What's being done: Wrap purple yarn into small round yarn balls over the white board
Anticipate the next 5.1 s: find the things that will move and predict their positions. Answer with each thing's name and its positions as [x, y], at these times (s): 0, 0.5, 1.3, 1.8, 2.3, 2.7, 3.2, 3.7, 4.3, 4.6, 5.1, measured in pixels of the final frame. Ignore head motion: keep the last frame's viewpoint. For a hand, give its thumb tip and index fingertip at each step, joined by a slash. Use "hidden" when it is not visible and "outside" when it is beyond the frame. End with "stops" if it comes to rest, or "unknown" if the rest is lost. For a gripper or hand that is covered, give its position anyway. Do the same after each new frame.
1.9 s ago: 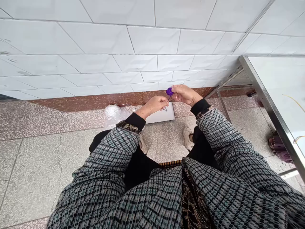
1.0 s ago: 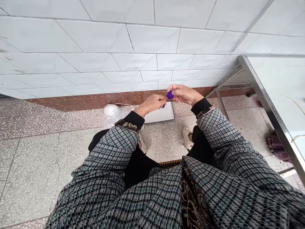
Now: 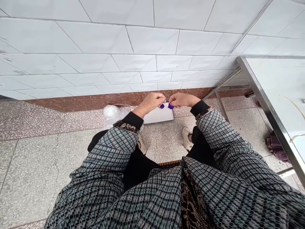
purple yarn ball: [171, 106] [169, 102] [163, 91] [164, 96] [167, 91] [167, 99] [167, 95] [168, 108] [161, 103] [164, 100] [163, 107]
left hand: [162, 101]/[165, 104] [163, 102]/[164, 105] [163, 93]/[164, 92] [163, 97]/[163, 96] [162, 96]/[163, 96] [164, 103]/[163, 106] [163, 102]/[164, 105] [163, 105]/[162, 108] [157, 103]/[157, 107] [159, 104]/[160, 107] [159, 106]/[159, 109]
right hand: [170, 106]/[170, 104] [167, 102]/[167, 101] [163, 90]/[166, 90] [162, 95]/[165, 94] [165, 91]/[167, 91] [163, 100]/[165, 98] [165, 97]/[167, 95] [166, 108]/[166, 106] [159, 104]/[160, 101] [163, 102]/[164, 99] [162, 106]/[162, 104]

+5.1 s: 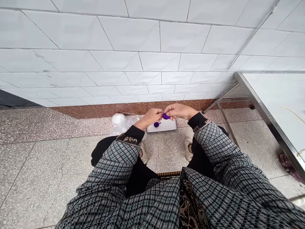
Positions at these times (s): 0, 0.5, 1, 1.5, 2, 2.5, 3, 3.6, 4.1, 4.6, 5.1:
purple yarn ball: [166, 116] [164, 110] [164, 110] [167, 117] [165, 109] [165, 111] [165, 109] [167, 120] [165, 106] [165, 110] [164, 109]
smaller purple yarn ball: [156, 125] [156, 125] [156, 125] [156, 125] [153, 128] [157, 123] [160, 119] stops
right hand: [165, 115]/[165, 114] [163, 109]/[163, 109] [164, 110]/[164, 108] [166, 118]/[166, 117] [163, 109]/[164, 108] [163, 111]/[163, 110] [164, 110]/[164, 108] [165, 121]/[166, 120] [164, 107]/[166, 106] [163, 111]/[163, 111] [162, 109]/[162, 108]

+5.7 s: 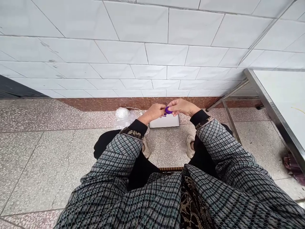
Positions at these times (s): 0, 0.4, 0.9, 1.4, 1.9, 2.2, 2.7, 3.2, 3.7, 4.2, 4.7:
purple yarn ball: [168, 110] [170, 105] [170, 112] [171, 101] [171, 112] [169, 104] [169, 108] [168, 105] [169, 105] [171, 115] [168, 105]
right hand: [166, 110]/[167, 109] [168, 104]/[170, 103] [169, 113]/[168, 111] [169, 101]/[171, 100] [170, 113]/[170, 110] [167, 104]/[168, 102] [168, 108]/[168, 107] [168, 104]/[167, 104] [168, 105]/[168, 104] [169, 116]/[170, 115] [166, 104]/[168, 104]

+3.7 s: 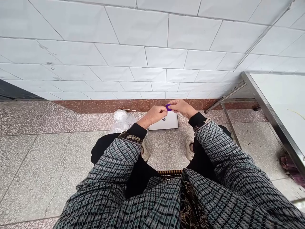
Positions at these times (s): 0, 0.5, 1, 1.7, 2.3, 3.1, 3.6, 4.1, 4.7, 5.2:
purple yarn ball: [168, 107] [170, 117] [168, 108] [169, 117] [169, 108] [169, 108] [167, 111] [169, 112] [168, 110] [169, 105]
right hand: [167, 107]/[168, 106] [168, 118]/[169, 117] [166, 107]/[167, 107] [168, 118]/[169, 118] [166, 108]/[168, 108] [167, 107]/[167, 106] [167, 112]/[167, 110] [169, 113]/[167, 111] [166, 110]/[167, 108] [169, 106]/[170, 106]

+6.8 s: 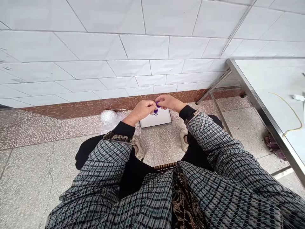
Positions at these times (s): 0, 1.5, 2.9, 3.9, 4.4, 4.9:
purple yarn ball: [158, 104] [159, 112] [158, 101] [157, 100] [158, 99] [157, 102]
right hand: [158, 106]/[156, 103] [159, 113]/[158, 111] [157, 100]/[158, 100] [155, 100]/[155, 98] [157, 99]/[157, 98] [155, 102]/[156, 100]

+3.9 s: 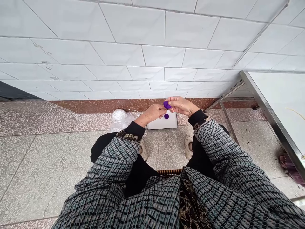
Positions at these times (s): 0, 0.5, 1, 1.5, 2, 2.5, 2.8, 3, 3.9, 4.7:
right hand: [165, 105]/[165, 103] [167, 104]/[166, 102] [165, 106]/[166, 104] [165, 107]/[164, 106] [167, 100]/[168, 100] [168, 111]/[166, 108] [168, 100]/[169, 100] stops

